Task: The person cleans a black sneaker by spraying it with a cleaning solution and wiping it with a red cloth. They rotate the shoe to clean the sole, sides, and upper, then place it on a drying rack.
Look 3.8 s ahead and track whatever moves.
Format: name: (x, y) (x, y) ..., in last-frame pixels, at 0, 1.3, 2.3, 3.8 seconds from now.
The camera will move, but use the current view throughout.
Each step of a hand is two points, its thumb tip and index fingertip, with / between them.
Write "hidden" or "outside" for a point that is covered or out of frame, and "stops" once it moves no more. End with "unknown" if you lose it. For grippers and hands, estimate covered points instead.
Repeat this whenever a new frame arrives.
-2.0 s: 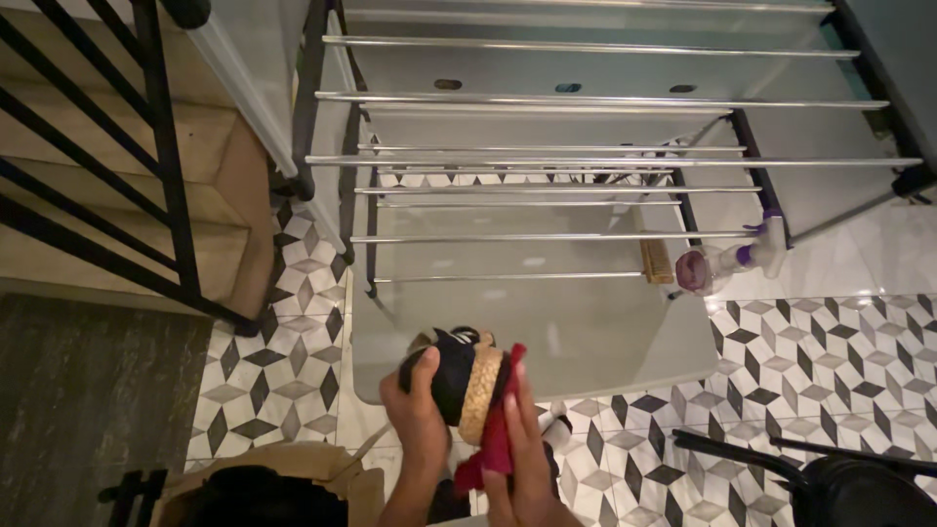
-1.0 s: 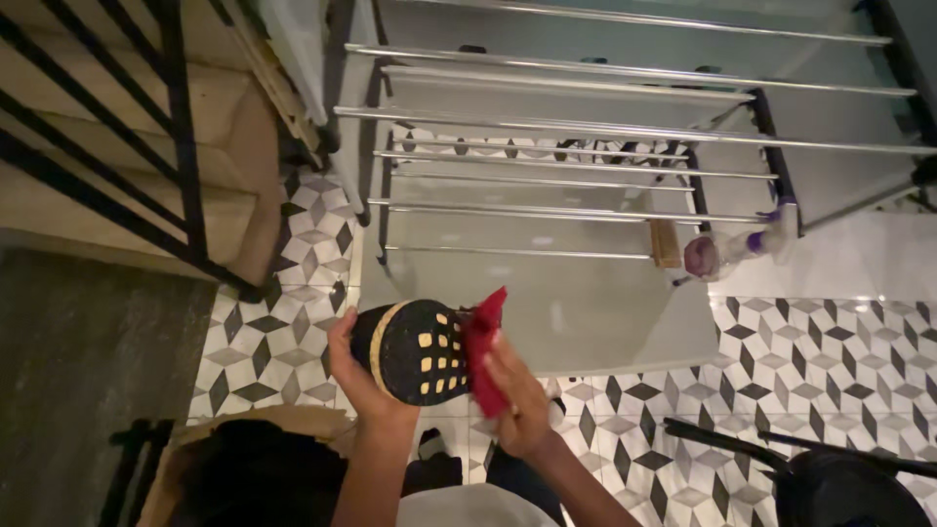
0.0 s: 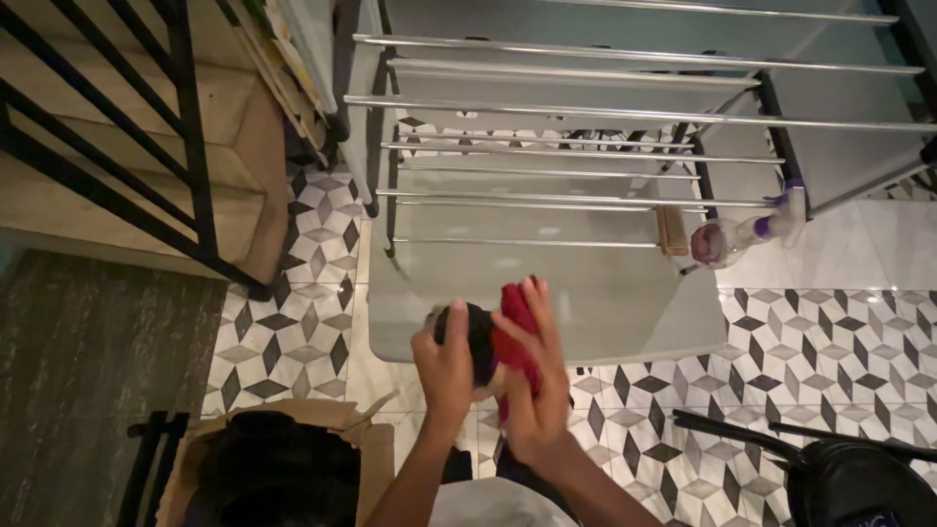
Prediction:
black sneaker with white stripes: (466, 346) (449, 329) (432, 317) (408, 334)
red cloth: (517, 340) (521, 338) (539, 346) (501, 395)
left hand: (457, 300)/(469, 330) (382, 326)/(409, 333) (344, 343)/(387, 327) (298, 302)/(349, 278)
right hand: (520, 365)/(499, 315) (531, 349)/(544, 304) (547, 360)/(547, 329) (508, 392)/(497, 364)

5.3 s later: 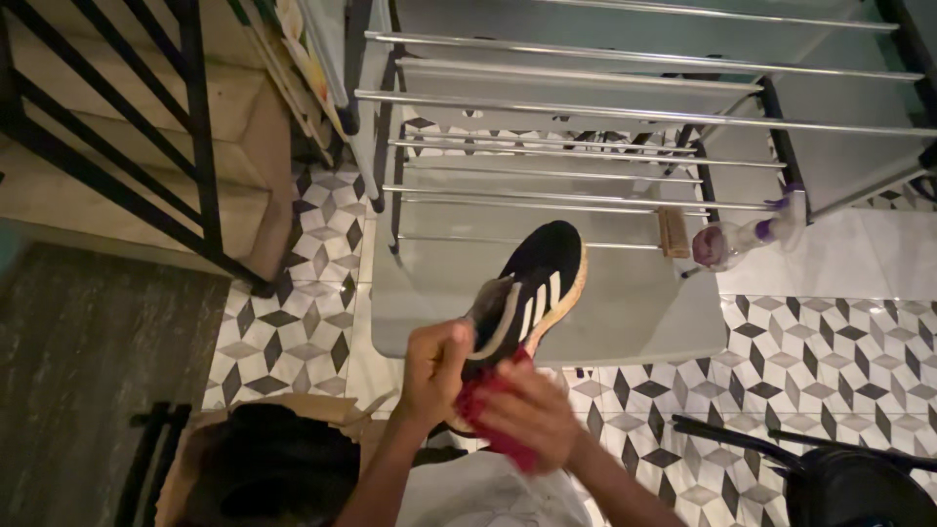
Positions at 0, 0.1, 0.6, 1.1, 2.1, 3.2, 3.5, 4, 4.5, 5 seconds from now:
black sneaker with white stripes: (520, 310) (520, 316) (510, 342) (530, 364) (524, 349) (645, 369) (635, 371) (628, 375) (618, 381) (611, 380)
red cloth: (498, 413) (538, 353) (564, 296) (561, 284) (555, 364) (725, 333) (783, 346) (810, 236) (715, 179) (718, 203)
left hand: (470, 319)/(458, 351) (465, 327)/(456, 354) (489, 381)/(476, 399) (540, 419)/(514, 427) (532, 324)/(523, 336) (643, 327)/(617, 350) (633, 327)/(607, 353) (620, 331)/(600, 358) (611, 337)/(588, 365) (604, 336)/(582, 365)
right hand: (496, 423)/(484, 408) (538, 353)/(529, 329) (581, 311)/(577, 280) (575, 291)/(569, 273) (568, 387)/(549, 359) (758, 363)/(751, 334) (792, 354)/(830, 304) (826, 232)/(830, 200) (744, 180)/(756, 172) (745, 187)/(747, 159)

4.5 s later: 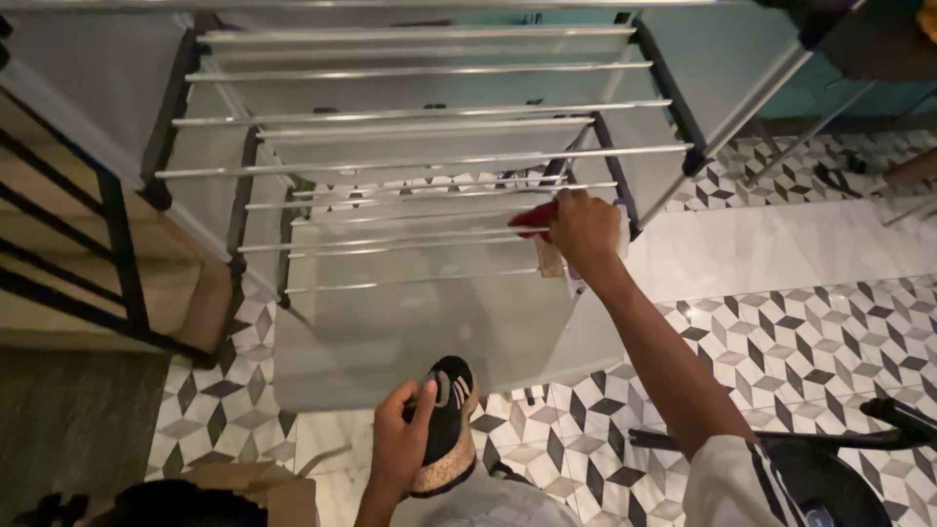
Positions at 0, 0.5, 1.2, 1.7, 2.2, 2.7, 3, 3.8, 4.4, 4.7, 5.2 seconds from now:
black sneaker with white stripes: (445, 425) (439, 424) (441, 422) (465, 404) (605, 336) (868, 62) outside outside outside outside outside
red cloth: (534, 220) (538, 240) (537, 244) (561, 258) stops
left hand: (433, 385)/(419, 413) (427, 385)/(414, 414) (427, 386)/(412, 412) (466, 392)/(458, 395) (592, 501)/(548, 500) outside/(896, 131) (749, 112)/outside (708, 101)/outside (712, 74)/outside (718, 73)/outside (697, 88)/outside
right hand: (556, 217)/(563, 209) (553, 224)/(549, 200) (544, 257)/(548, 217) (510, 399)/(490, 372) (564, 513)/(566, 436) (797, 246)/(865, 135) (814, 83)/outside outside (806, 96)/outside (819, 105)/outside (812, 107)/outside

